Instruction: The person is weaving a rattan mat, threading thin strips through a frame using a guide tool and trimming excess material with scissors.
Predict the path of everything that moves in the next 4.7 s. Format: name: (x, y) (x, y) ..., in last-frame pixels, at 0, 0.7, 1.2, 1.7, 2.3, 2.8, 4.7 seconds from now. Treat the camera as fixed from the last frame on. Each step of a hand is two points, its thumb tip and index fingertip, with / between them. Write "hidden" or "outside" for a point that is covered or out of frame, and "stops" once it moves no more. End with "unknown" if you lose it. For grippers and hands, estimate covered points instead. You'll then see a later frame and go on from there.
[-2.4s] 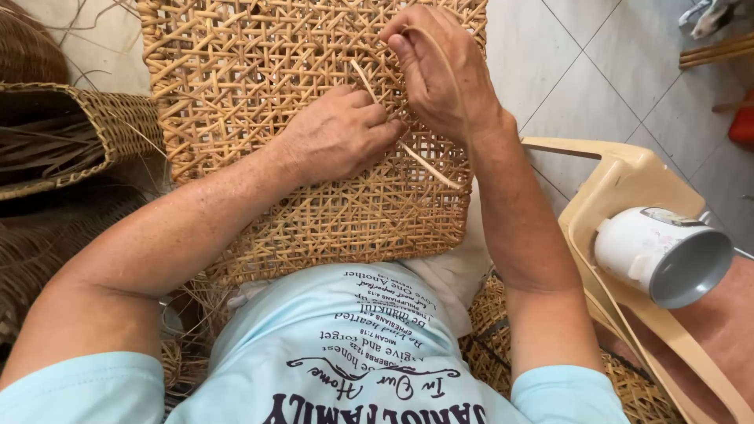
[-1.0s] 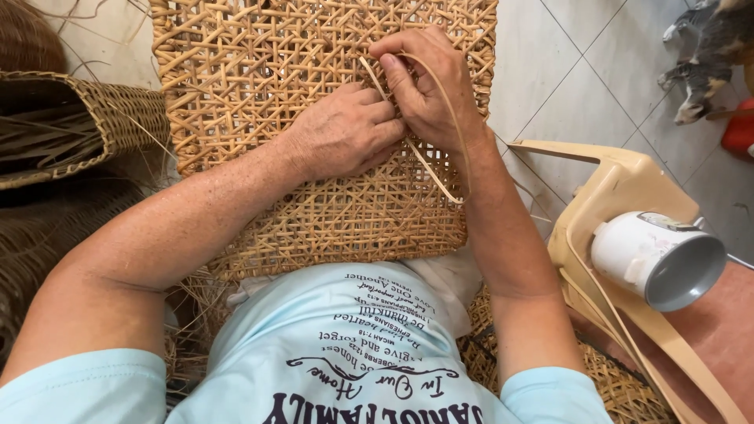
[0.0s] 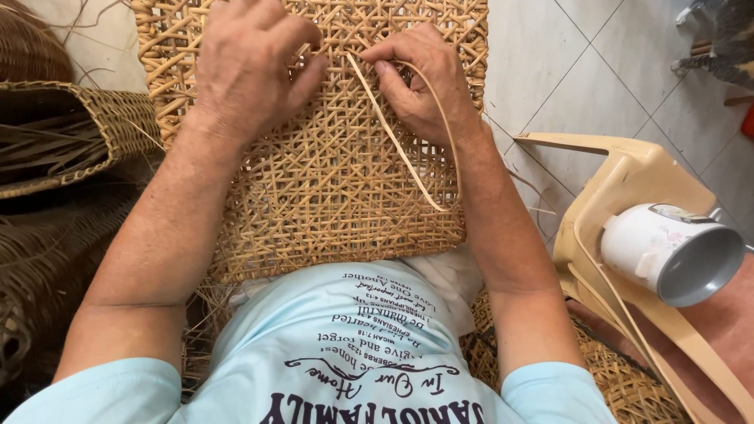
thin rattan strip: (445, 210) (468, 192) (468, 191) (469, 187) (476, 189) (470, 193) (343, 43)
left hand: (319, 46)/(304, 41) (313, 43)/(320, 38) (315, 44)/(322, 37) (330, 42)/(325, 39) (320, 32)/(309, 23) (318, 17)/(309, 2) outside
right hand: (381, 65)/(369, 66) (386, 61)/(373, 64) (386, 62)/(373, 63) (385, 66)/(374, 68) (393, 69)/(380, 72) (390, 67)/(377, 71) (362, 59)/(377, 72)

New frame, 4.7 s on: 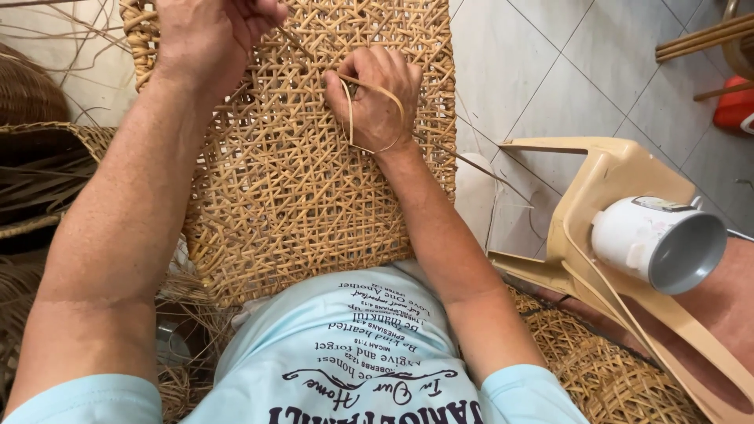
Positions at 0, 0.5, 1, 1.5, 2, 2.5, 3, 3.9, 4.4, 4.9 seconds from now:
woven rattan mat: (297, 120) (289, 123) (281, 120) (294, 121) (290, 118) (301, 118) (297, 119) (326, 114) (326, 136) (328, 137)
thin rattan strip: (309, 55) (281, 38) (264, 26) (291, 29) (308, 51) (302, 35) hidden hidden hidden hidden
right hand: (331, 69)/(347, 81) (339, 73)/(346, 81) (335, 71)/(328, 69) (345, 75)/(339, 63) (338, 77)/(332, 76) (353, 85)/(339, 73) (435, 170)/(453, 138) (439, 216)/(453, 191) (435, 228)/(450, 206) (435, 229)/(453, 207)

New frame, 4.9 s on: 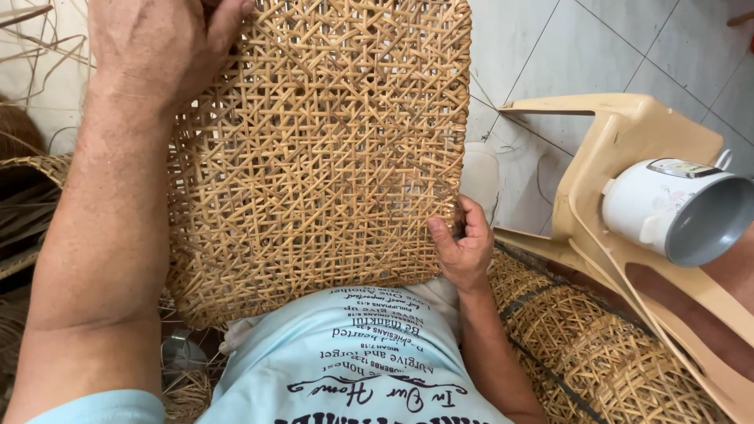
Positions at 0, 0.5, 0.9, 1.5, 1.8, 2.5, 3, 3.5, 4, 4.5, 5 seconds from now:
woven rattan mat: (311, 137) (315, 137) (316, 136) (316, 137) (316, 137) (307, 133) (300, 133) (300, 137) (297, 137) (300, 134) (293, 127)
left hand: outside/(213, 16) (243, 2)/(211, 22) (251, 10)/(216, 22) (248, 9)/(213, 25) (247, 9)/(212, 25) (301, 59)/(284, 50) (293, 52)/(285, 47) (300, 52)/(284, 41) (299, 47)/(289, 42) (302, 46)/(284, 33) (290, 41)/(283, 38)
right hand: (432, 221)/(449, 196) (432, 221)/(448, 197) (433, 221)/(449, 196) (433, 222)/(448, 197) (433, 222)/(450, 197) (431, 197)/(468, 166) (335, 85)/(334, 87) (351, 88)/(346, 86) (351, 89)/(344, 86) (349, 86)/(346, 70) (352, 64)/(345, 65)

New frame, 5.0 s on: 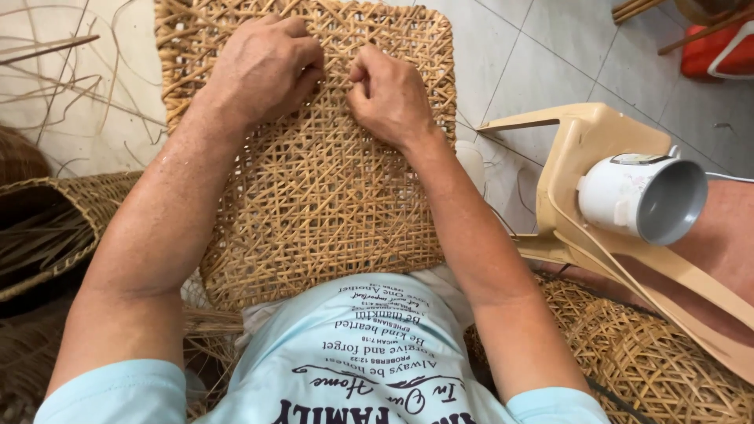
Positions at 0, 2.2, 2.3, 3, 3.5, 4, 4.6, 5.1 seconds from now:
woven rattan mat: (316, 139) (329, 135) (332, 135) (318, 140) stops
red-handled scissors: hidden hidden hidden (379, 107) (383, 119) (371, 130) (353, 134) (351, 132)
left hand: (318, 67)/(313, 66) (305, 73)/(307, 64) (307, 75)/(307, 63) (360, 131)/(355, 110) (357, 140)/(365, 126) (321, 75)/(321, 63) (312, 78)/(316, 76) (315, 79)/(318, 76)

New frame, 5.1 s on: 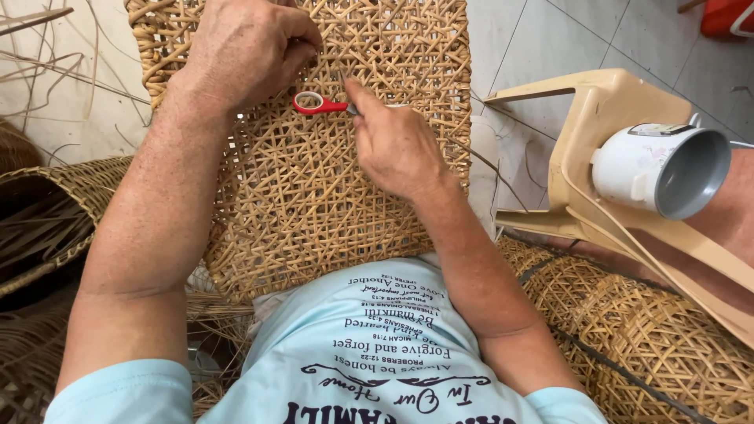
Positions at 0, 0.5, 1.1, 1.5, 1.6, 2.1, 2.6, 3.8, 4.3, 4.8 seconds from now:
red-handled scissors: (351, 108) (348, 108) (385, 86) (387, 54) (382, 54) stops
right hand: (359, 118)/(352, 81) (354, 116)/(351, 74) (391, 74)/(382, 77) (355, 58)/(380, 57) (350, 61)/(375, 58) (348, 64)/(368, 58) (356, 65)/(370, 61) stops

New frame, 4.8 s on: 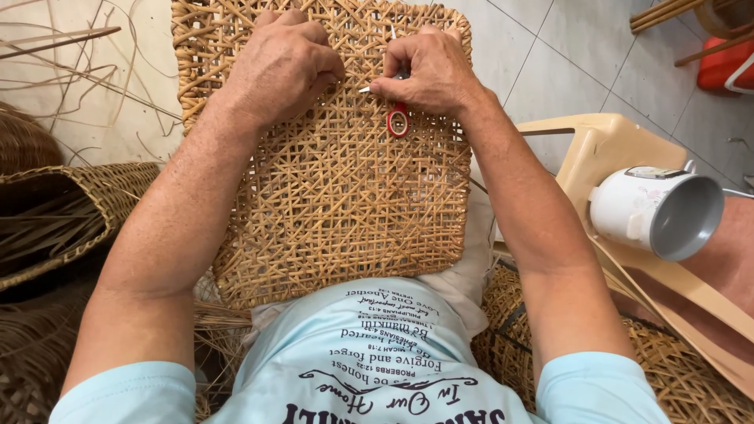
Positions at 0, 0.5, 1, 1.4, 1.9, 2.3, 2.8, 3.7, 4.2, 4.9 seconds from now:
right hand: (376, 88)/(393, 86) (374, 89)/(392, 88) (372, 90)/(392, 86) (368, 94)/(392, 82) (370, 94)/(394, 81) (358, 90)/(384, 83) (367, 80)/(392, 82) (359, 85)/(393, 81) (352, 94)/(397, 87) (349, 98)/(399, 85)

